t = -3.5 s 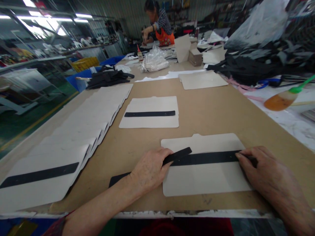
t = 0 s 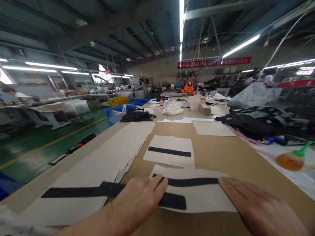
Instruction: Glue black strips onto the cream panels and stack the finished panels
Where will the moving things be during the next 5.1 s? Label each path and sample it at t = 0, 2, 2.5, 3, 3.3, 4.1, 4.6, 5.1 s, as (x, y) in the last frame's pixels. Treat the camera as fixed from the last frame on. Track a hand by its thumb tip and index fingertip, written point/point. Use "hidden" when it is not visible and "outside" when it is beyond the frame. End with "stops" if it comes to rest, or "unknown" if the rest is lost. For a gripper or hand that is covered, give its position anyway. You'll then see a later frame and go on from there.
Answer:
cream panel with tab: (192, 190) (167, 153) stops
black strip: (190, 182) (169, 153) stops
cream panel with tab: (213, 128) (209, 128) (208, 128) (239, 161) (255, 220) (239, 228) stops
black strip: (143, 196) hidden hidden hidden (160, 190) outside (239, 230) (236, 225)
right hand: (240, 200)/(218, 184) (225, 133)/(234, 131) (224, 129)/(228, 127) (275, 172)/(270, 161) outside (256, 235)/(242, 220) outside/(292, 230) outside/(292, 230)

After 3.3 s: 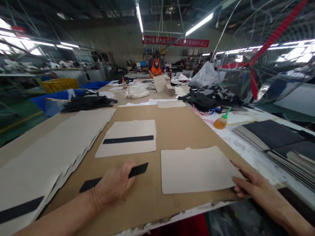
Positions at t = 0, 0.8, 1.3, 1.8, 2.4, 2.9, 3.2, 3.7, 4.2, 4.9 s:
cream panel with tab: (198, 170) (184, 180) stops
black strip: (116, 178) (150, 226) (182, 183) (182, 180) (182, 174) (182, 174) (182, 174) (185, 176) stops
left hand: (130, 173)/(135, 168) (181, 205)/(177, 209) (152, 189)/(146, 197) (150, 183)/(143, 194) (155, 178)/(148, 189) (155, 177)/(150, 187) (154, 177)/(150, 186) (155, 187)/(153, 194) (154, 181)/(152, 187) (154, 180)/(151, 184)
right hand: (229, 177)/(229, 162) (188, 184)/(183, 176) (214, 174)/(214, 168) (214, 173)/(214, 168) (211, 166)/(211, 163) (211, 167)/(211, 163) (211, 167)/(211, 162) (210, 167)/(211, 163) (211, 170)/(212, 166) (211, 169)/(212, 167)

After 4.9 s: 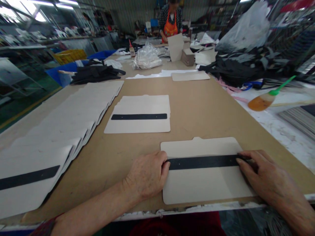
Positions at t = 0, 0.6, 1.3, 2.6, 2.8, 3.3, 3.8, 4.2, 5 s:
left hand: (167, 163)/(163, 167) (166, 161)/(163, 165) (168, 158)/(160, 166) (167, 163)/(163, 170) (168, 163)/(163, 170) (168, 163)/(162, 166) (167, 163)/(162, 162) (165, 168)/(182, 162) (176, 187)/(181, 166)
right hand: (239, 159)/(239, 156) (239, 159)/(239, 156) (240, 160)/(240, 156) (240, 160)/(242, 156) (240, 161)/(241, 156) (240, 159)/(239, 155) (241, 159)/(239, 154) (243, 159)/(234, 157) (241, 184)/(226, 173)

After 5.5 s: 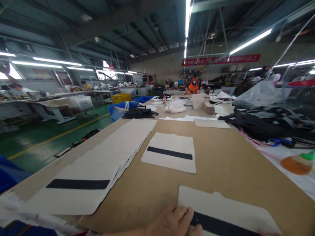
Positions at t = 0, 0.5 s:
cream panel with tab: (224, 220) (197, 165)
black strip: (224, 227) (196, 162)
left hand: (193, 235)/(201, 228) (154, 180)/(171, 173)

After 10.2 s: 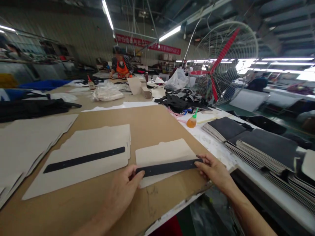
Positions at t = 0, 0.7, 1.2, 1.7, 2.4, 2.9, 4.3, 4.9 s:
black strip: (170, 167) (165, 156) (165, 156) (165, 156) (169, 156) (167, 157) stops
left hand: (144, 171)/(143, 176) (144, 161)/(143, 161) (144, 161)/(144, 161) (143, 161)/(143, 160) (149, 171)/(151, 174) (142, 164)/(141, 168) (140, 169)/(149, 163) (155, 173)/(153, 168)
right hand: (196, 162)/(196, 157) (186, 149)/(187, 146) (186, 149)/(186, 147) (186, 149)/(186, 147) (185, 149)/(187, 148) (185, 149)/(187, 148) (186, 152)/(181, 152) (187, 157)/(182, 159)

